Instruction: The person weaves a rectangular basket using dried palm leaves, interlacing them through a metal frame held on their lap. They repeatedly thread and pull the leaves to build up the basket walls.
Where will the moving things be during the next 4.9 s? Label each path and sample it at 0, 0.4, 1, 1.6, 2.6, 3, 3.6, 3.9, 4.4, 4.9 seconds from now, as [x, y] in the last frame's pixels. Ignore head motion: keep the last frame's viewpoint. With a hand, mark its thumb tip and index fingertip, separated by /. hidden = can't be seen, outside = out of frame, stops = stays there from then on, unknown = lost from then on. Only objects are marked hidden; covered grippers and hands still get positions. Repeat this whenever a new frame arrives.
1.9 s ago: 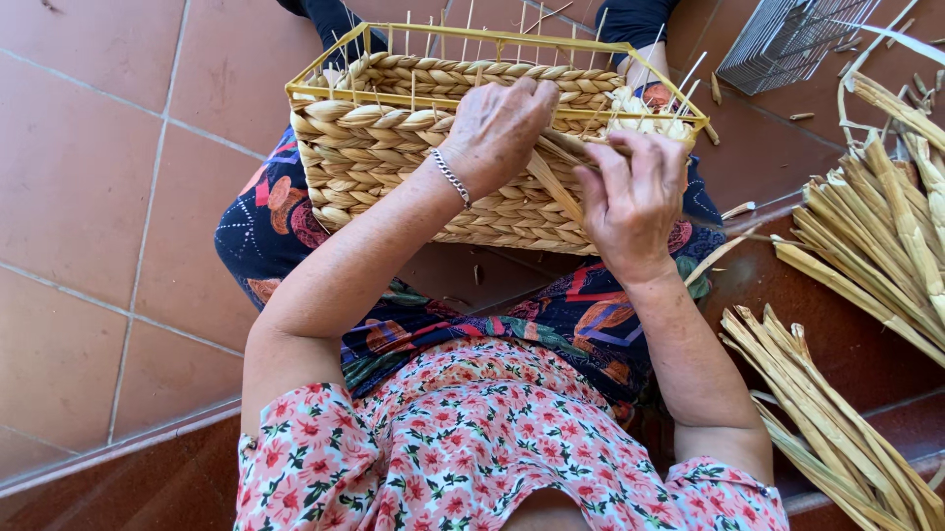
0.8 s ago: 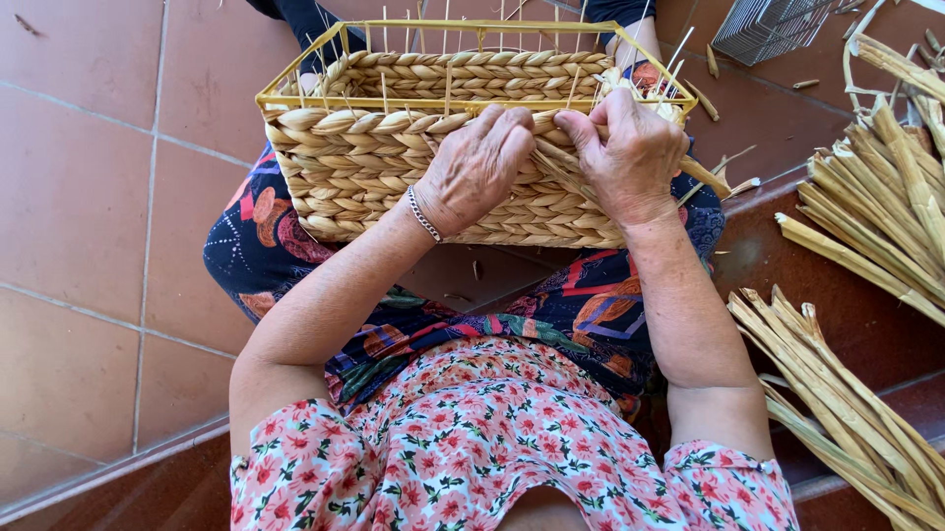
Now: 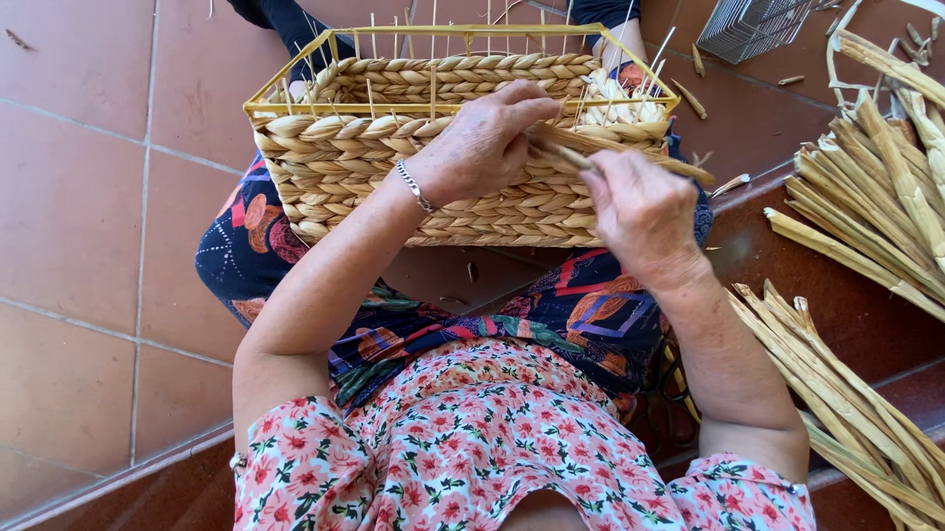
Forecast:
woven rectangular basket with yellow metal frame: [461, 148] [458, 144] [457, 147] [461, 180] [477, 177] [472, 148] [463, 139] stops
long dried palm leaf strand: hidden hidden hidden hidden [812, 362] [735, 240] [724, 199] [733, 203] [748, 219] [753, 220]
short dried palm leaf strand: [620, 152] [589, 126] [579, 149] [585, 196] [588, 196] [581, 153] [672, 183] [604, 138] [664, 152] [639, 135]
left hand: [527, 138]/[562, 108] [557, 140]/[563, 96] [537, 117]/[534, 104] [508, 139]/[516, 104] [507, 142]/[512, 127] [527, 150]/[533, 144] [535, 149]/[541, 144] [542, 113]/[557, 68] [551, 155]/[580, 116] [560, 151]/[571, 133]
right hand: [578, 171]/[589, 157] [592, 113]/[603, 101] [583, 152]/[607, 153] [809, 263]/[809, 261] [766, 293]/[768, 290] [609, 172]/[625, 172] [553, 136]/[571, 136] [585, 163]/[611, 151] [607, 149]/[623, 142] [598, 126]/[635, 124]

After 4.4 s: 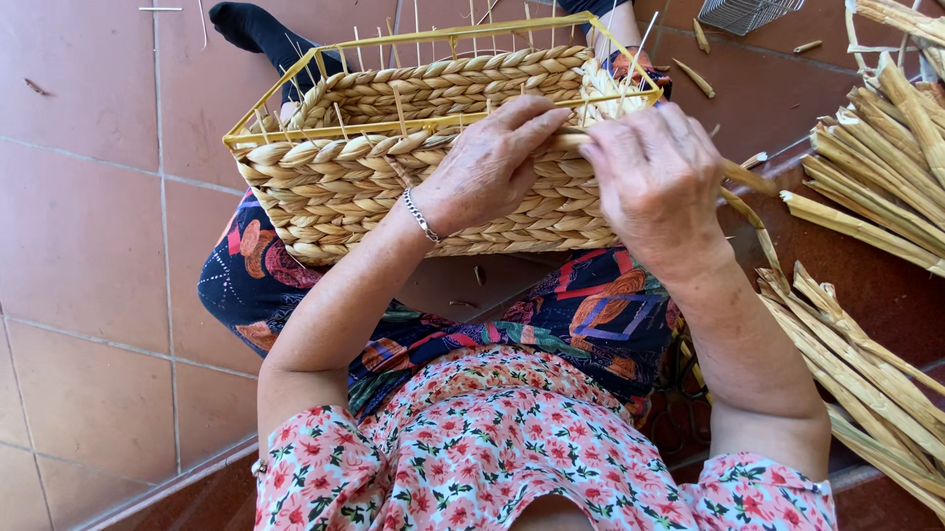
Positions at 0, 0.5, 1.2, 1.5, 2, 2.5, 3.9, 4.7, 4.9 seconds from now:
woven rectangular basket with yellow metal frame: [443, 150] [442, 148] [441, 151] [444, 150] [443, 149] [442, 148] [449, 153] [462, 149] [458, 148]
long dried palm leaf strand: [746, 214] [754, 213] [755, 211] [752, 226] [770, 217] hidden hidden [697, 245] [689, 239]
short dried palm leaf strand: [650, 148] [623, 130] [678, 138] [678, 143] [688, 140] [599, 135] [625, 185] [630, 144] [630, 144]
left hand: [532, 158]/[557, 116] [542, 153]/[550, 135] [550, 128]/[573, 90] [549, 156]/[590, 113] [550, 163]/[594, 106] [571, 176]/[587, 80] [580, 131]/[596, 97] [596, 152]/[600, 138] [584, 148]/[587, 142]
right hand: [588, 149]/[602, 141] [579, 124]/[619, 118] [597, 172]/[626, 153] [603, 185]/[611, 160] [608, 168]/[618, 150] [593, 106]/[602, 100] [621, 202]/[652, 183] [613, 134]/[653, 127] [619, 132]/[649, 130]

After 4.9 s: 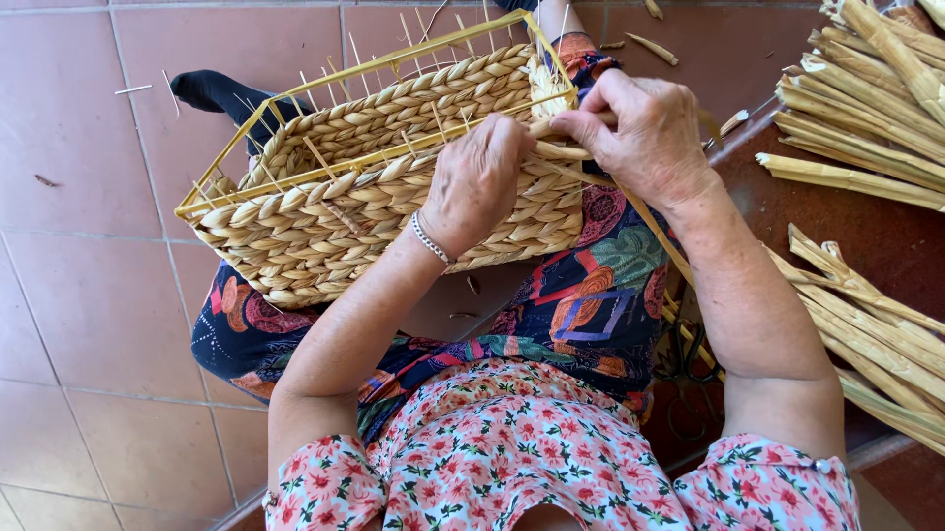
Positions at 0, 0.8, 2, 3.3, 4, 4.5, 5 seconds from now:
long dried palm leaf strand: [650, 221] [655, 187] [580, 44] [599, 78] [655, 84] [684, 89] [716, 86]
short dried palm leaf strand: [569, 133] [647, 86] [543, 194] [594, 134] [616, 135] [627, 136] [607, 132]
left hand: [522, 146]/[521, 140] [550, 107]/[545, 97] [560, 104]/[548, 89] [538, 105]/[573, 97] [538, 127]/[560, 73] [559, 111]/[558, 103] [559, 106]/[559, 97]
right hand: [555, 122]/[589, 113] [701, 220]/[707, 204] [570, 147]/[562, 133] [624, 31]/[619, 57] [732, 2]/[721, 4] outside [659, 138]/[674, 114]

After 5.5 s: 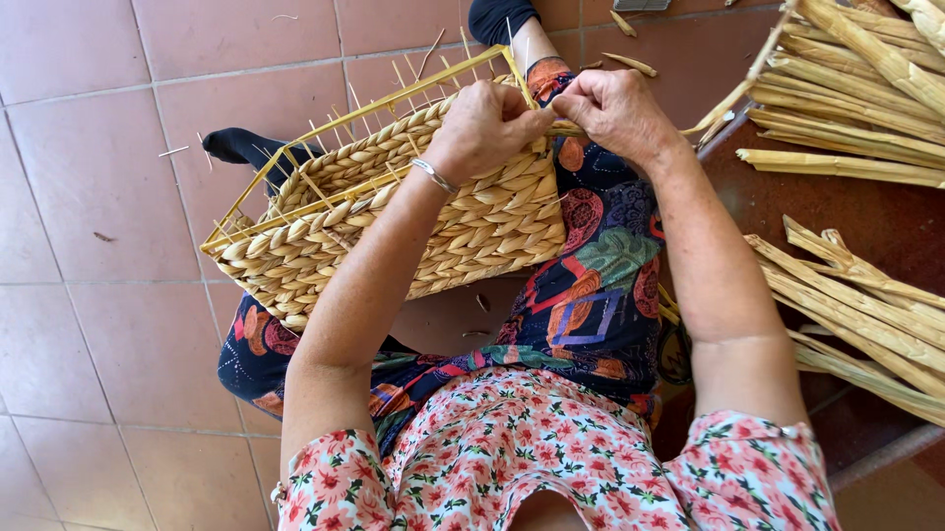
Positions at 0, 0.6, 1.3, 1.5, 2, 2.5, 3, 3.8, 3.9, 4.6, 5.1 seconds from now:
woven rectangular basket with yellow metal frame: [396, 195] [379, 198] [396, 242] [382, 243] [383, 252] [372, 260] [387, 250] [422, 293] [421, 311] [434, 281] [424, 274]
long dried palm leaf strand: [716, 115] [550, 125] [391, 285] [386, 265] [383, 257] [373, 275] [373, 252] [418, 322] [446, 323] [433, 300] [449, 270]
long thick dried palm leaf strand: hidden hidden hidden hidden hidden hidden hidden hidden hidden outside [597, 339]
short dried palm leaf strand: [569, 128] [527, 137] [396, 320] [386, 337] [437, 321] [417, 344] [434, 348] [413, 381] [420, 380] [433, 390] [440, 377]
left hand: [552, 115]/[529, 131] [472, 118]/[453, 149] [282, 262]/[284, 252] [286, 259]/[256, 250] [351, 236]/[343, 239] [342, 277]/[353, 258] [353, 262]/[346, 261] [330, 310]/[308, 290] [322, 308]/[309, 297] [292, 337]/[277, 333] [341, 300]/[325, 291]
right hand: [541, 90]/[552, 96] [545, 110]/[549, 107] [457, 298]/[494, 283] [462, 254]/[494, 242] [409, 295]/[388, 272] [388, 283]/[374, 279] [391, 252]/[380, 245] [476, 349]/[515, 333] [555, 365]/[585, 343] [764, 257]/[774, 258] [571, 340]/[589, 320]

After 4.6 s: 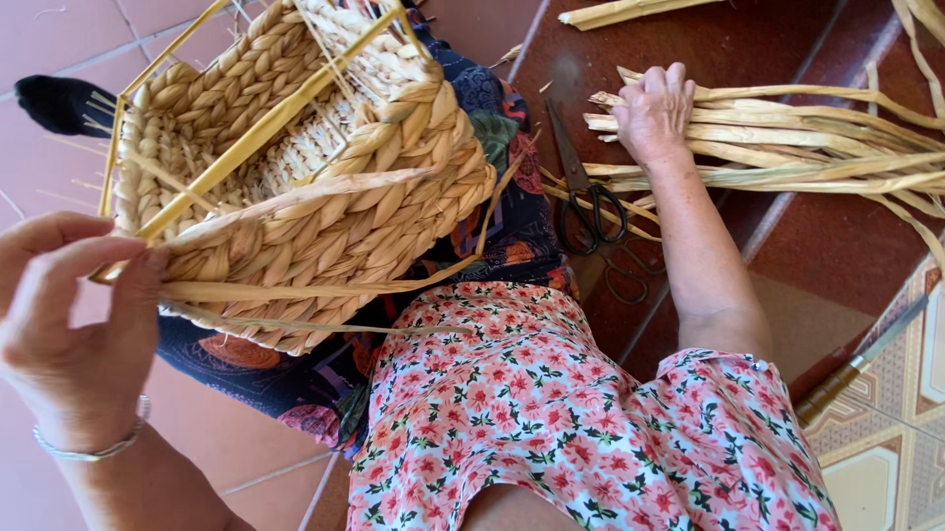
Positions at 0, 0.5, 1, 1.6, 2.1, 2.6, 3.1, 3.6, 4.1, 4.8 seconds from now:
woven rectangular basket with yellow metal frame: [303, 170] [273, 127] [206, 113] [223, 105] [231, 91] [171, 109] [159, 99] [181, 85] [238, 74] [201, 73]
long dried palm leaf strand: [310, 192] [296, 110] hidden hidden hidden hidden hidden hidden hidden hidden
long thick dried palm leaf strand: [783, 94] [463, 121] [299, 81] [299, 78] [311, 49] hidden hidden hidden hidden hidden
short dried palm leaf strand: [347, 289] [336, 242] [274, 248] [262, 217] [276, 173] [209, 197] [211, 187] [216, 170] [244, 141] [203, 153]
left hand: [155, 271]/[128, 263] [195, 200]/[164, 182] [209, 234]/[161, 209] [149, 132]/[129, 98] [184, 106]/[189, 103] [178, 124]/[185, 113] [153, 110]/[178, 85] [199, 110]/[213, 106] [241, 82]/[216, 62] [193, 103]/[232, 93]
right hand: [609, 95]/[617, 91] [442, 136]/[450, 107] [194, 158]/[211, 147] [252, 251]/[254, 191] [355, 187]/[339, 158] [201, 158]/[164, 149] [215, 161]/[173, 138] [231, 153]/[199, 130] [240, 152]/[184, 154] [239, 155]/[172, 155]

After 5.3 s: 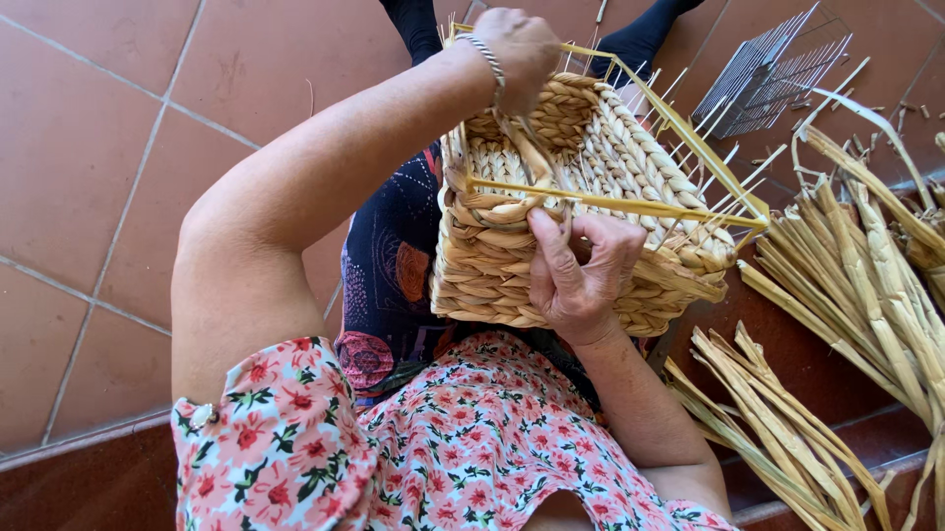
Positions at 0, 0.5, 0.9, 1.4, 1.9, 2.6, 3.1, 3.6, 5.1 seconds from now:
woven rectangular basket with yellow metal frame: [583, 184] [588, 191] [592, 190] [595, 195] [591, 203] [583, 209] [589, 226] [588, 241] [554, 231]
long thick dried palm leaf strand: [679, 268] [680, 273] [671, 276] [644, 259] [618, 243] [637, 208] [620, 349] [336, 311] [397, 232]
short dried palm leaf strand: [532, 155] [532, 134] [603, 141] hidden hidden hidden hidden hidden hidden
left hand: [533, 106]/[527, 81] [555, 81]/[508, 75] [567, 195]/[549, 186] [624, 192]/[603, 192] [678, 172]/[661, 163] [591, 195]/[563, 195] [591, 290]/[620, 253] [485, 219]/[526, 234] [582, 177]/[584, 177]
right hand: [545, 233]/[532, 214] [544, 240]/[532, 213] [541, 234]/[549, 233] [572, 250]/[586, 254] [607, 249]/[632, 234] [657, 216]/[688, 236] [628, 413]/[632, 388] [584, 300]/[619, 249] [557, 184]/[628, 138]

